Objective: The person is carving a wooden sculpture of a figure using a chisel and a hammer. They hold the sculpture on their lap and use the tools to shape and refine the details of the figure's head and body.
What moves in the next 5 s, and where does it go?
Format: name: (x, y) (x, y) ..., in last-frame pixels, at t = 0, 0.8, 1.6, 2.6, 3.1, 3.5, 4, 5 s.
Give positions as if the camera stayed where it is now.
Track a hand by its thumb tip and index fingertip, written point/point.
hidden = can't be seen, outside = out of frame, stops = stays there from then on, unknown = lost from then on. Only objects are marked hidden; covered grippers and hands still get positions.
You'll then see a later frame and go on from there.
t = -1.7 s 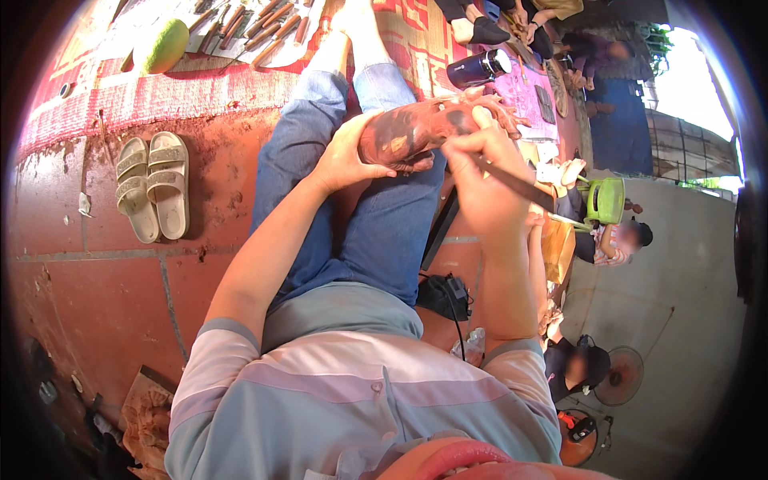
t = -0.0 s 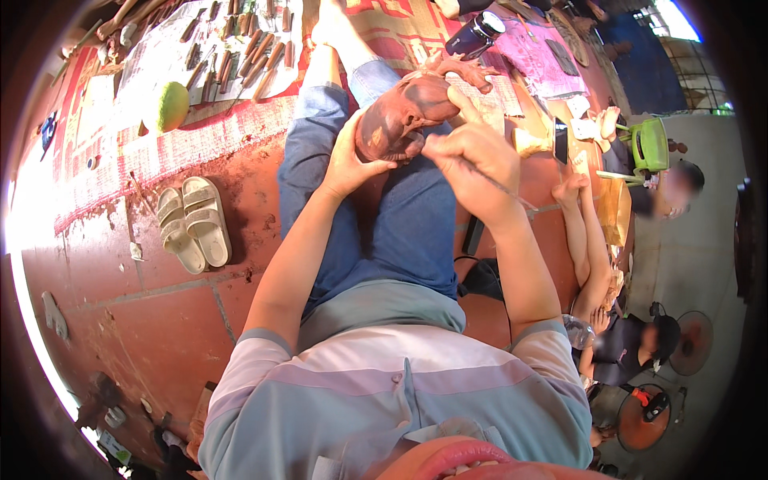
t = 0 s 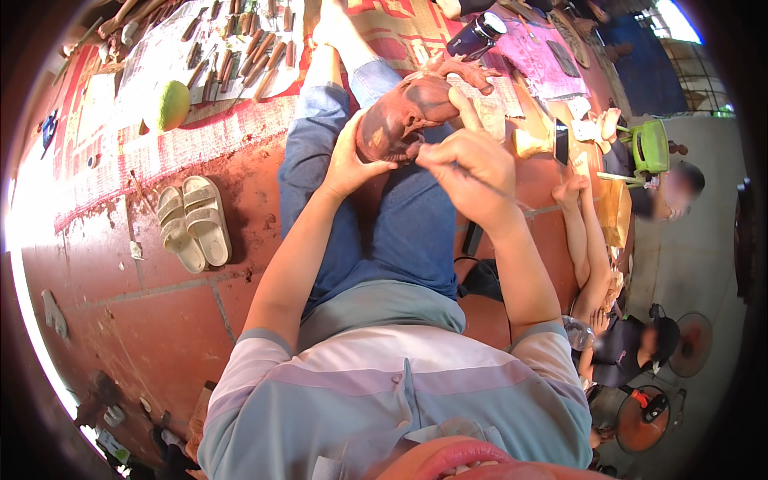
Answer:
flat steel chisel: (482, 182) (490, 161) (461, 155) (459, 163) (482, 161) (474, 169) (476, 148) (480, 153)
right hand: (426, 157)/(430, 155) (433, 142)/(437, 140) (428, 146)/(435, 145) (428, 151)/(433, 149) (431, 137)/(436, 134) (430, 147)/(435, 142) (434, 140)/(437, 136) (428, 137)/(432, 135)

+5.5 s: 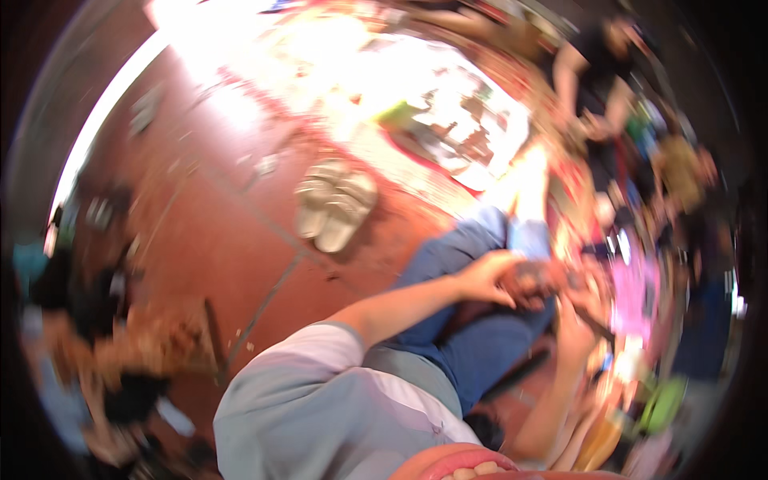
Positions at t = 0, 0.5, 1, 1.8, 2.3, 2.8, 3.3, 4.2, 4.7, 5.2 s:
reddish-brown wooden figure sculpture: (542, 281) (530, 274) (537, 275) (537, 259) (534, 241) (545, 265) (546, 266) (549, 275) stops
flat steel chisel: (593, 324) (594, 287) (594, 283) (566, 297) (562, 289) (576, 320) (587, 340) (568, 325) (592, 303) (587, 298)
left hand: (510, 307)/(526, 258) (448, 281)/(449, 247) (524, 286)/(548, 233) (503, 288)/(541, 241) (504, 288)/(524, 233) (517, 304)/(534, 243) (515, 301)/(533, 242) (514, 306)/(533, 247) stops
right hand: (565, 293)/(569, 296) (568, 277)/(575, 276) (566, 276)/(575, 274) (546, 289)/(555, 286) (552, 284)/(557, 280) (555, 303)/(562, 297) (564, 311)/(571, 309) (550, 302)/(555, 299) (561, 284)/(565, 286) (554, 289)/(559, 290)

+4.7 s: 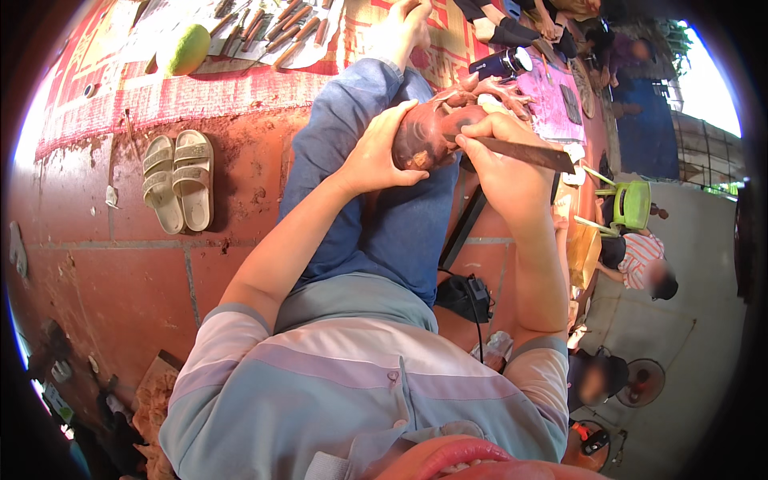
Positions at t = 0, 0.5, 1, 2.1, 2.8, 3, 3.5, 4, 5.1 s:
flat steel chisel: (518, 151) (508, 145) (512, 119) (503, 143) (525, 199) (521, 182) (502, 177) (514, 194) (508, 106)
right hand: (463, 138)/(470, 139) (457, 147)/(464, 146) (463, 126)/(467, 120) (449, 153)/(457, 147) (466, 169)/(473, 167) (465, 160)/(474, 158) (462, 164)/(469, 161) (460, 160)/(467, 159) (457, 123)/(461, 113)

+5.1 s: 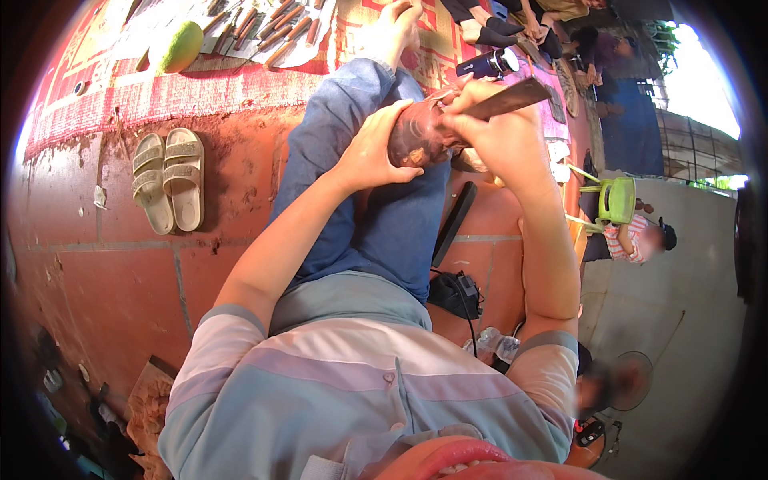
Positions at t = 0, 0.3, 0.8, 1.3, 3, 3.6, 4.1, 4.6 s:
reddish-brown wooden figure sculpture: (434, 124) (432, 125) (432, 126) (433, 124) (407, 52) (411, 42) (423, 95) (436, 119)
flat steel chisel: (502, 103) (491, 115) (482, 133) (507, 123) (387, 83) (437, 80) (513, 208) (518, 163)
left hand: (416, 172)/(409, 101) (415, 172)/(407, 101) (414, 172)/(407, 103) (414, 172)/(407, 101) (369, 142)/(362, 101) (371, 125)/(363, 79) (406, 140)/(393, 84) (418, 166)/(410, 101)
right hand: (454, 119)/(457, 110) (455, 130)/(454, 127) (448, 143)/(450, 139) (456, 125)/(462, 122) (402, 117)/(408, 110) (418, 99)/(430, 91) (489, 176)/(493, 164) (473, 151)/(472, 143)

